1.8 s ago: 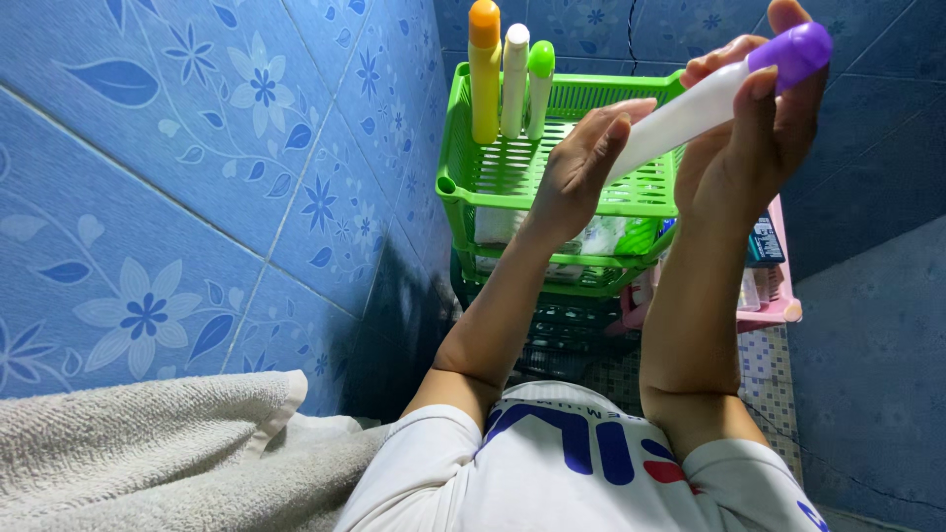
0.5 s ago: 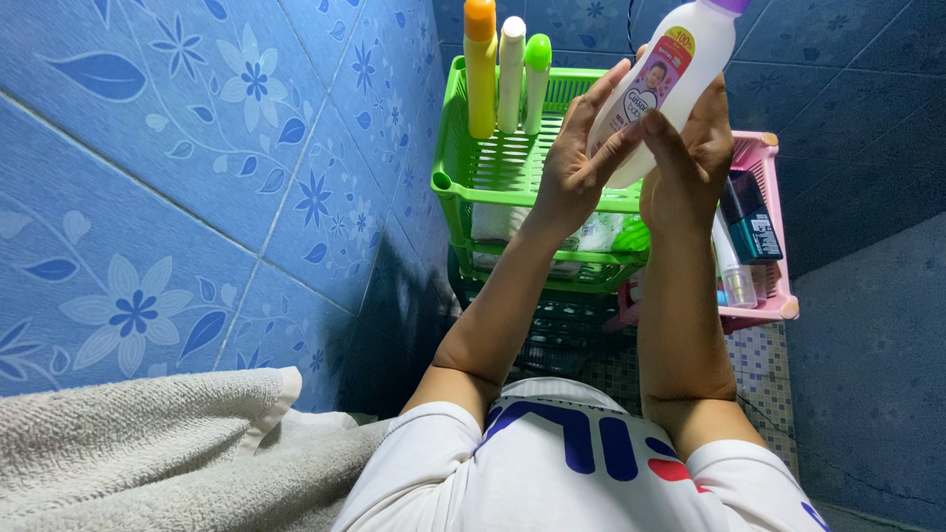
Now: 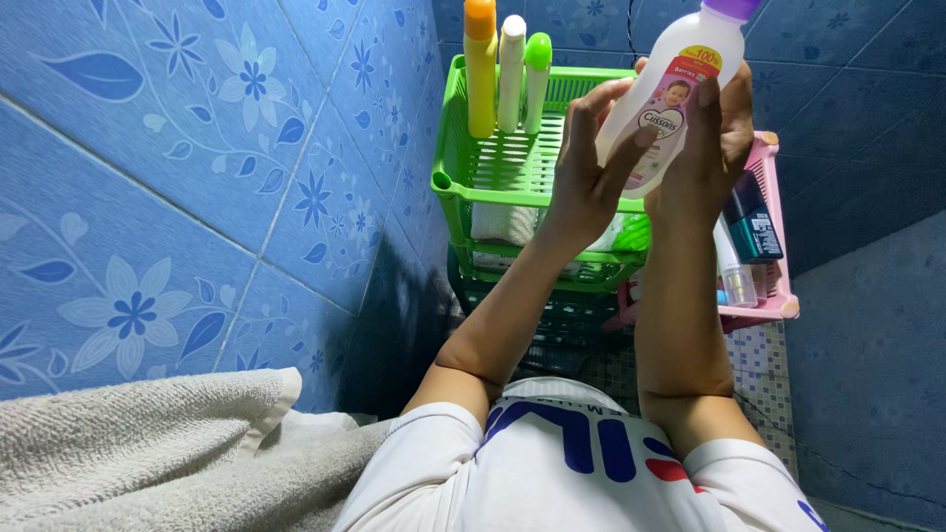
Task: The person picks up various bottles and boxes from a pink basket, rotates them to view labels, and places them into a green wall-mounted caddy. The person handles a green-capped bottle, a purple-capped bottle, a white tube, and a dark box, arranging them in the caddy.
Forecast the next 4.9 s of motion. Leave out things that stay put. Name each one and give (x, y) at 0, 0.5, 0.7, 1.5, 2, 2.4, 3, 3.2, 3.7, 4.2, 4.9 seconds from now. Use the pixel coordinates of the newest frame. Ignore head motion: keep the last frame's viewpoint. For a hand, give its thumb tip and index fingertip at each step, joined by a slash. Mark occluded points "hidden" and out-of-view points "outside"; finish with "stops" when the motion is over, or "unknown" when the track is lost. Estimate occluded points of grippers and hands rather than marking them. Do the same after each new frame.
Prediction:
white baby bath bottle with purple cap: (673, 92) (675, 98) (674, 96) (575, 88) (520, 100) (496, 107) (478, 111) (475, 109) stops
left hand: (645, 136)/(623, 94) (612, 118)/(626, 92) (616, 118)/(628, 79) (539, 123)/(544, 68) (484, 124)/(487, 83) (464, 125)/(463, 90) (454, 120)/(445, 91) (451, 120)/(444, 93) (447, 117)/(436, 89) (434, 121)/(422, 94) (498, 161)/(491, 121)
right hand: (708, 85)/(700, 59) (746, 109)/(707, 53) (730, 109)/(719, 45) (570, 116)/(598, 46) (508, 124)/(529, 62) (488, 124)/(507, 63) (480, 140)/(481, 66) (477, 141)/(477, 64) (478, 147)/(477, 71) (488, 148)/(491, 75) (547, 162)/(560, 98)

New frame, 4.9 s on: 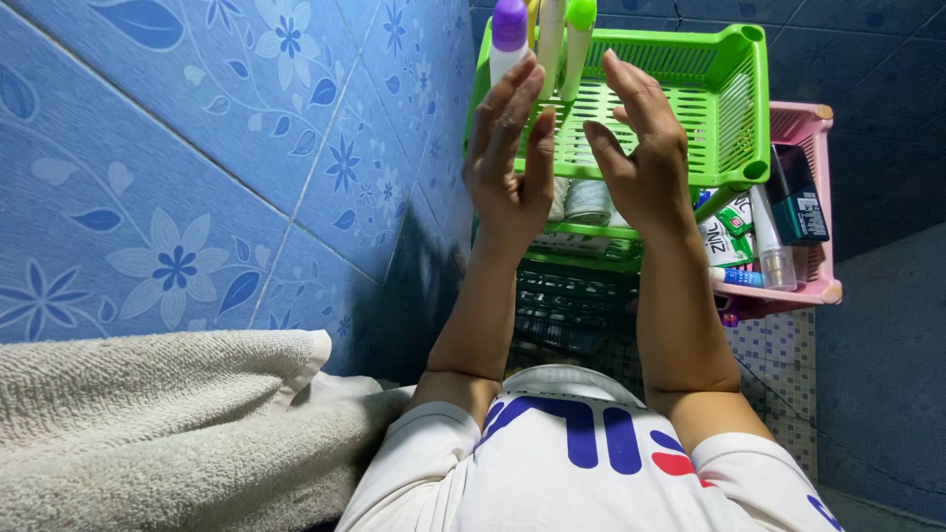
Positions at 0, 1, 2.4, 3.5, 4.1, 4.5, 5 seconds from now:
white Air Mawar rose water bottle: hidden hidden hidden hidden (764, 116) (805, 117) (868, 143)
small dark soap box with gold lettering: hidden hidden (781, 144) hidden hidden hidden (806, 152)
left hand: (541, 122)/(538, 76) (790, 197)/(805, 147) (781, 162)/(762, 137) (759, 116)/(724, 105) (783, 135)/(750, 116) (825, 150)/(787, 120) (887, 193)/(858, 149)
right hand: (589, 127)/(609, 57) (803, 174)/(819, 135) (799, 150)/(796, 131) unknown

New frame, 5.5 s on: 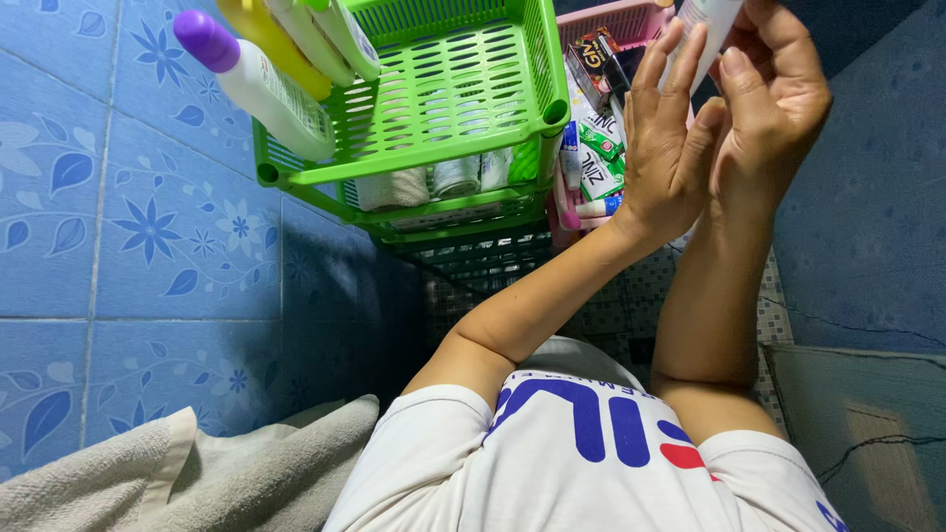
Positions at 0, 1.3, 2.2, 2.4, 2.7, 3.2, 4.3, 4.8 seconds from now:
white Air Mawar rose water bottle: (701, 35) (503, 62) (433, 61) (429, 57) (411, 58) (376, 47) (399, 33) (386, 47)
left hand: (712, 112)/(686, 47) (450, 140)/(469, 59) (420, 113)/(400, 52) (423, 102)/(398, 44) (405, 100)/(369, 54) (406, 122)/(358, 45) (363, 88)/(397, 33) (387, 128)/(393, 46)
right hand: (731, 54)/outside (477, 114)/(547, 12) (473, 67)/(448, 28) (474, 68)/(459, 7) (453, 82)/(450, 24) (411, 116)/(410, 64) (398, 105)/outside (411, 112)/(392, 30)

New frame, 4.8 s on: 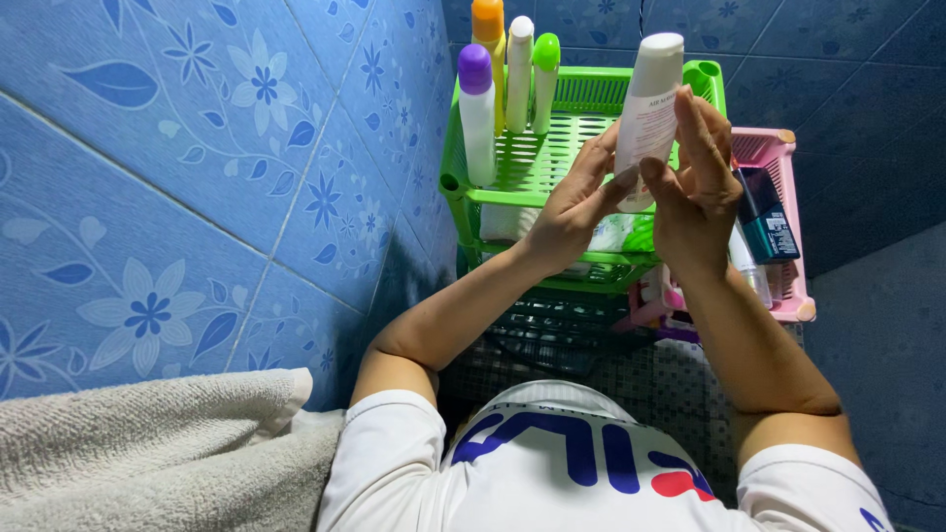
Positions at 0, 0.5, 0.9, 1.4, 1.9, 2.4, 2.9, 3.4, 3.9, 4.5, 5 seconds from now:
white Air Mawar rose water bottle: (647, 118) (641, 130) (635, 119) (638, 118) (631, 94) (638, 93) (637, 101) (650, 115) (642, 116) (625, 93) (636, 90)
left hand: (621, 172)/(638, 118) (604, 172)/(618, 125) (614, 176)/(600, 109) (620, 180)/(603, 104) (615, 164)/(592, 89) (609, 146)/(608, 90) (614, 146)/(629, 102) (611, 153)/(631, 108) (599, 143)/(631, 116) (581, 121)/(619, 107) (610, 129)/(602, 99)
right hand: (639, 167)/(675, 111) (645, 183)/(681, 116) (639, 154)/(681, 95) (655, 118)/(675, 78) (634, 157)/(678, 79) (612, 178)/(667, 87) (614, 178)/(661, 113) (646, 136)/(692, 69) (659, 118)/(684, 72) (625, 151)/(649, 85) (642, 137)/(670, 78)

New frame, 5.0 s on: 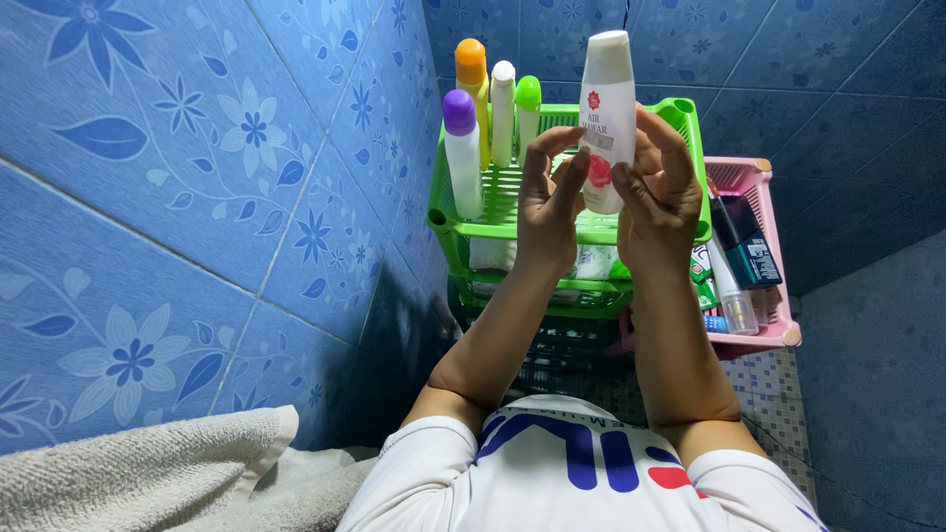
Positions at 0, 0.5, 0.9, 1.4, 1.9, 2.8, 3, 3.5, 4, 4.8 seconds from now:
white Air Mawar rose water bottle: (608, 123) (608, 116) (633, 130) (615, 144) (632, 163) (630, 169) (626, 155) (613, 114) (608, 124) (599, 120)
left hand: (586, 159)/(577, 131) (593, 156)/(592, 112) (614, 167)/(617, 126) (624, 170)/(607, 116) (627, 179)/(623, 133) (625, 185)/(615, 143) (623, 178)/(608, 128) (614, 148)/(595, 80) (600, 139)/(589, 79) (590, 124)/(570, 68)
right hand: (616, 168)/(639, 112) (622, 154)/(632, 123) (630, 136)/(684, 78) (626, 157)/(646, 113) (635, 155)/(640, 148) (656, 153)/(641, 145) (670, 138)/(635, 124) (599, 132)/(637, 70) (630, 113)/(647, 61) (602, 160)/(634, 75)

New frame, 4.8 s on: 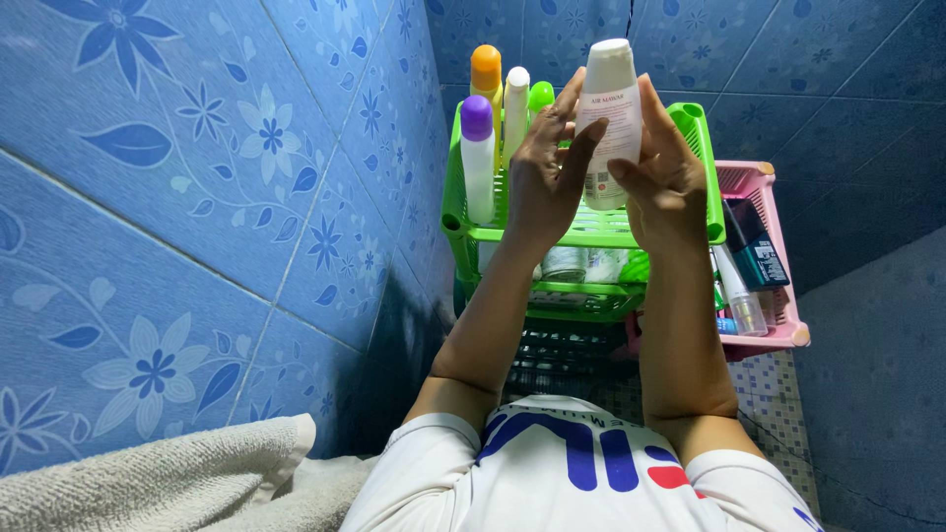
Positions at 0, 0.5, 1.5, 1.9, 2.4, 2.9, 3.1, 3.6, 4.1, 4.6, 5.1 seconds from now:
white Air Mawar rose water bottle: (608, 126) (620, 119) (613, 120) (617, 141) (625, 160) (622, 163) (618, 159) (613, 117) (613, 117) (614, 132) (580, 144)
left hand: (600, 130)/(579, 75) (612, 151)/(585, 91) (594, 147)/(594, 107) (604, 155)/(601, 110) (609, 166)/(608, 128) (585, 158)/(606, 130) (586, 156)/(606, 128) (593, 158)/(582, 105) (623, 178)/(584, 113) (614, 189)/(593, 121) (572, 187)/(559, 132)
right hand: (610, 165)/(642, 82) (629, 156)/(659, 90) (654, 167)/(640, 121) (637, 179)/(633, 118) (683, 157)/(634, 136) (673, 150)/(633, 140) (666, 151)/(636, 137) (642, 157)/(637, 121) (623, 157)/(635, 129) (609, 139)/(656, 86) (571, 146)/(620, 88)

